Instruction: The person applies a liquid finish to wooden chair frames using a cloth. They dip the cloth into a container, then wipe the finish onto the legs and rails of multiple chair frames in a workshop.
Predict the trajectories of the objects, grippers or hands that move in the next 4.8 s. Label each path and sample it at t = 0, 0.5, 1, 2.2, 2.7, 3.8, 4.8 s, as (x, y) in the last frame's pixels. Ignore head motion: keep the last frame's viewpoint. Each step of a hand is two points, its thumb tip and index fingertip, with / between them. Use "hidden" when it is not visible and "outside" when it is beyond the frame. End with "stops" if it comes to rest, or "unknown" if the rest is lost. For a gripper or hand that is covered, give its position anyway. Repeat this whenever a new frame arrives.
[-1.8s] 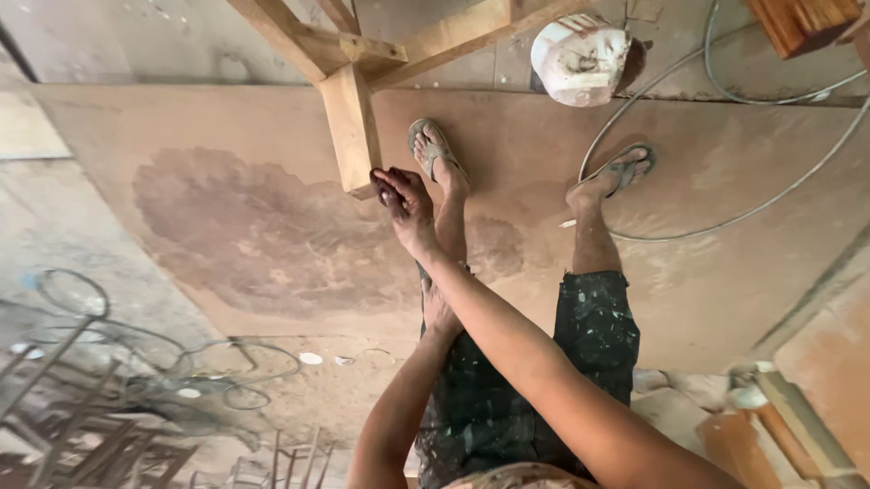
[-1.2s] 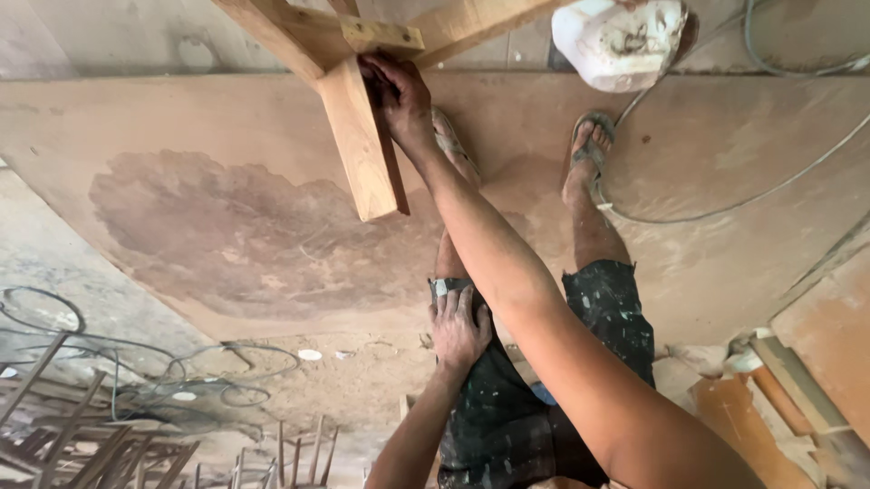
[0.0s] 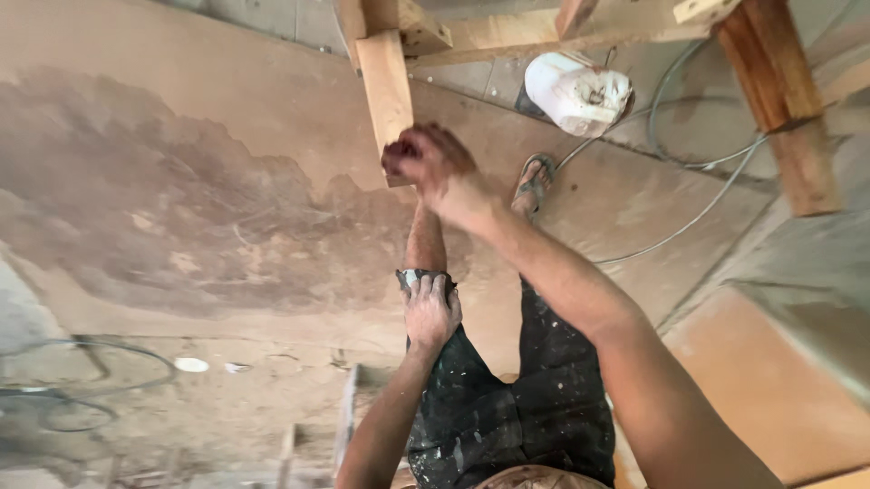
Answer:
dark stain-soaked cloth: (398, 158) (400, 33) (454, 163) outside (435, 95) (442, 151) (344, 178)
left hand: (455, 292)/(443, 278) (460, 281)/(449, 273) (450, 256)/(433, 244) (487, 245)/(472, 236) (483, 238)/(470, 231) (371, 223)/(350, 209) (604, 1)/outside
right hand: (407, 166)/(389, 157) (421, 37)/(389, 27) (465, 167)/(430, 164) outside (446, 99)/(434, 101) (461, 162)/(424, 162) (355, 184)/(361, 165)

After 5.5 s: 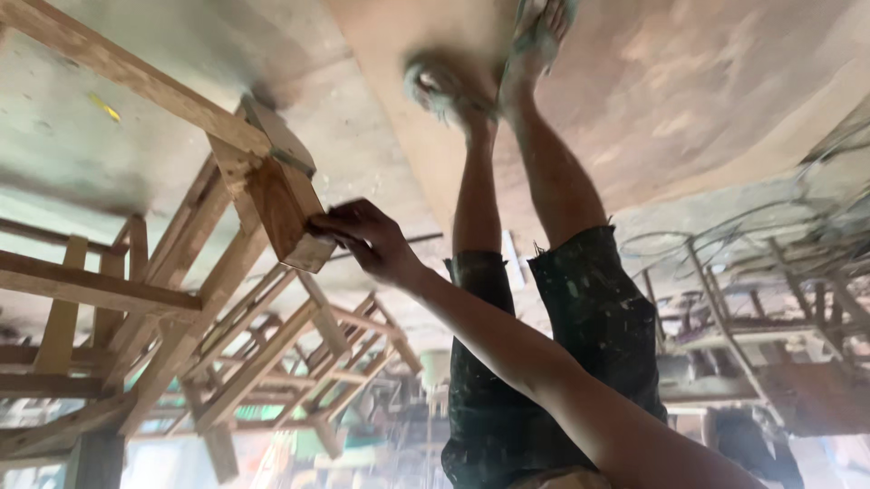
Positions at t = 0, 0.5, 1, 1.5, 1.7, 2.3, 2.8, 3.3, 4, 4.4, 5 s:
dark stain-soaked cloth: (330, 224) (296, 173) (300, 179) (343, 218) (345, 253) (377, 240) (160, 434) (173, 386) (151, 399) (167, 438) (138, 422)
right hand: (336, 233)/(318, 219) (297, 173)/(278, 156) (309, 188)/(290, 177) (350, 225)/(325, 219) (354, 252)/(326, 256) (375, 247)/(360, 243) (172, 435)/(134, 430) (164, 386)/(148, 382) (133, 384)/(120, 393) (171, 438)/(146, 437) (132, 425)/(111, 426)

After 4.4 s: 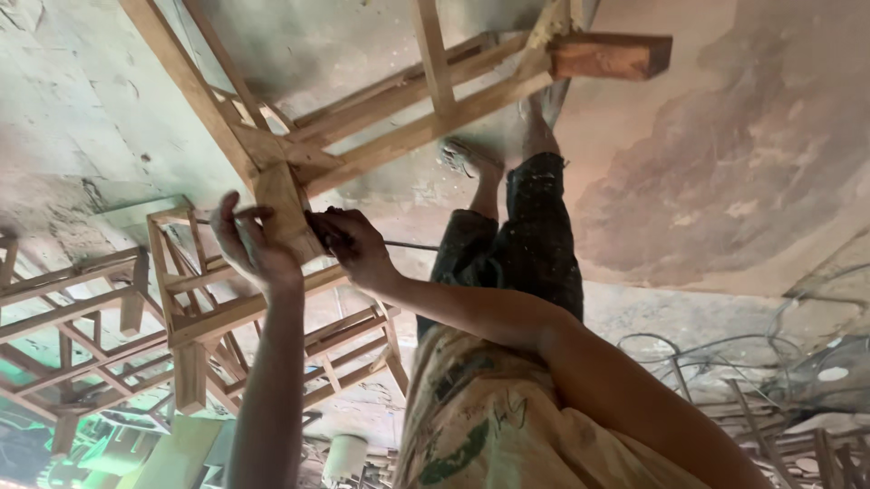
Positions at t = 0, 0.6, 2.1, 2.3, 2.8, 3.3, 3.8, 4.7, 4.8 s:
dark stain-soaked cloth: (328, 232) (318, 198) (298, 143) (297, 143) (311, 191) (287, 158) (270, 166) (323, 191) (321, 174)
left hand: (242, 222)/(229, 203) (245, 201)/(231, 181) (246, 224)/(219, 221) (250, 223)/(226, 220) (260, 227)/(260, 210) (367, 223)/(364, 222) (370, 253)/(364, 255) (392, 251)/(386, 253) (389, 243)/(382, 243)
right hand: (329, 236)/(314, 218) (309, 199)/(296, 186) (310, 138)/(275, 155) (305, 140)/(274, 154) (329, 200)/(299, 223) (292, 161)/(284, 171) (279, 166)/(289, 173) (344, 188)/(332, 209) (332, 164)/(309, 190)

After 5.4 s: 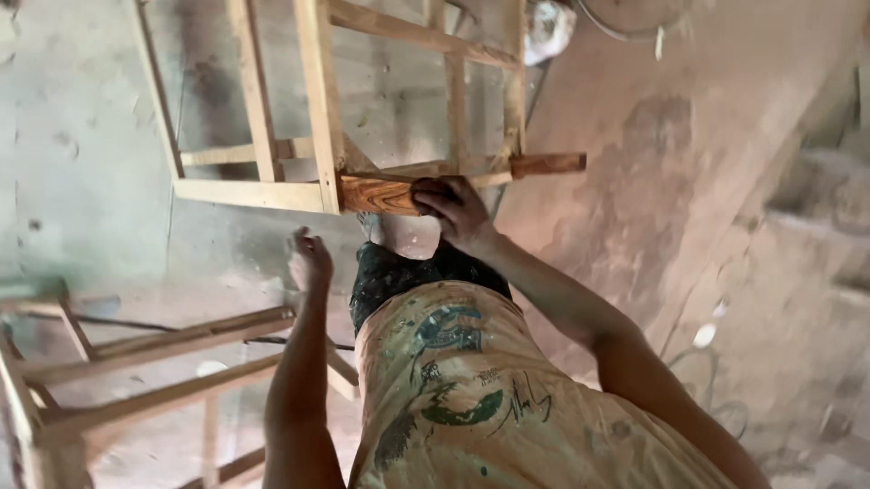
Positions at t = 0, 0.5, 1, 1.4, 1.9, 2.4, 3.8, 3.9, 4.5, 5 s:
dark stain-soaked cloth: (428, 194) (450, 233) (414, 214) (349, 196) (363, 198) (343, 213) outside outside outside outside
left hand: (315, 236)/(306, 227) (334, 187)/(331, 160) (306, 170)/(321, 144) (316, 173)/(329, 149) (319, 169)/(336, 149) (326, 176)/(347, 159) outside outside (360, 11)/outside (364, 13)/outside
right hand: (428, 211)/(423, 196) (448, 237)/(452, 224) (403, 212)/(432, 205) (355, 192)/(363, 182) (368, 196)/(383, 190) (348, 208)/(354, 200) outside outside outside outside

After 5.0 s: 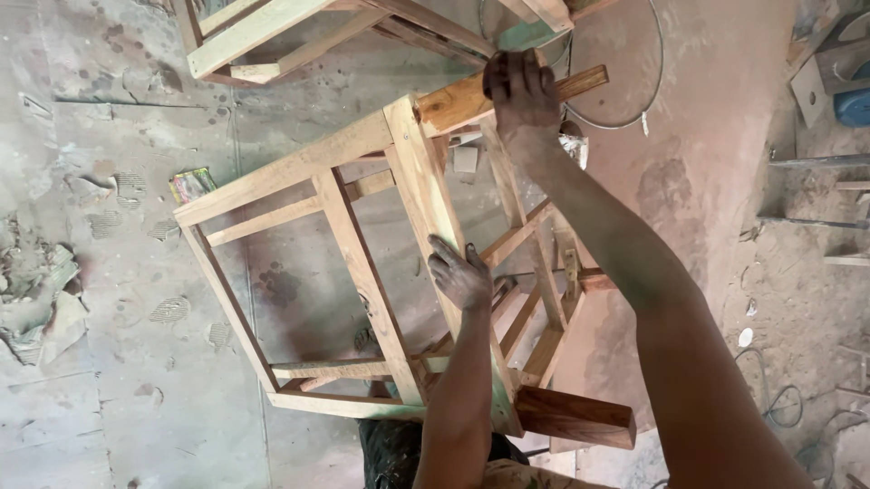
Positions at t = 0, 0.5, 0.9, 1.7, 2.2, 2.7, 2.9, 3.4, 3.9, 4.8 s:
dark stain-soaked cloth: (506, 72) (427, 120) (520, 146) (448, 148) (454, 136) (437, 140) (496, 110) (536, 100) (525, 105) (444, 97)
left hand: (471, 248)/(427, 239) (470, 249)/(426, 239) (463, 246)/(420, 239) (410, 260)/(364, 257) (433, 261)/(392, 257) (438, 260)/(396, 254) (441, 258)/(398, 252) (442, 252)/(399, 245) (426, 254)/(384, 249) (403, 273)/(368, 267)
right hand: (495, 88)/(480, 59) (419, 140)/(409, 103) (522, 122)/(512, 130) (470, 103)/(457, 107) (455, 120)/(456, 112) (440, 117)/(446, 103) (498, 95)/(508, 77) (533, 97)/(564, 64) (520, 119)/(532, 74) (443, 110)/(439, 78)

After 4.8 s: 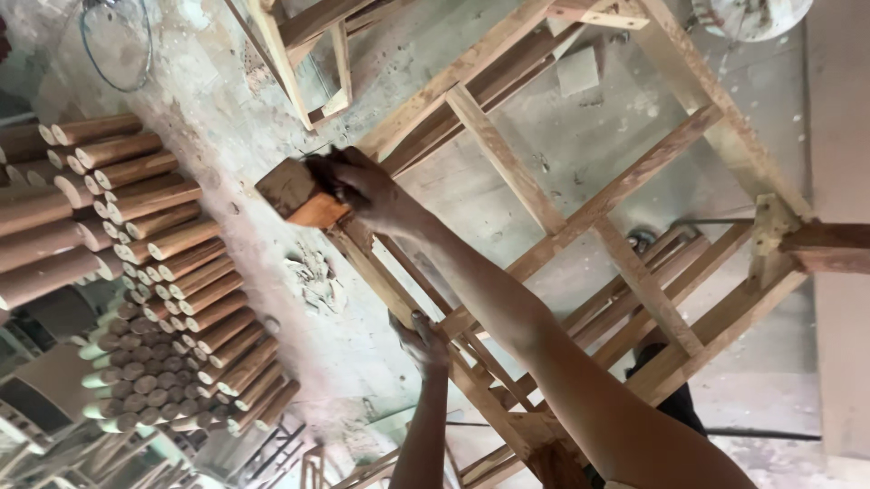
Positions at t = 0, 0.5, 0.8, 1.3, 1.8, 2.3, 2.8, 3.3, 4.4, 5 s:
dark stain-soaked cloth: (328, 173) (328, 175) (356, 207) (321, 176) (312, 140) (291, 139) (297, 181) (343, 337) outside (288, 481)
left hand: (415, 314)/(393, 306) (407, 318)/(387, 314) (408, 318)/(387, 312) (409, 315)/(387, 310) (417, 303)/(391, 298) (428, 288)/(396, 284) (440, 279)/(404, 275) (426, 287)/(389, 279) (414, 482)/(409, 462) (303, 475)/(306, 460)
right hand: (335, 185)/(304, 165) (320, 173)/(307, 163) (355, 209)/(332, 191) (309, 196)/(299, 161) (313, 157)/(289, 142) (331, 161)/(279, 138) (312, 182)/(261, 178) (337, 327)/(303, 324) outside outside

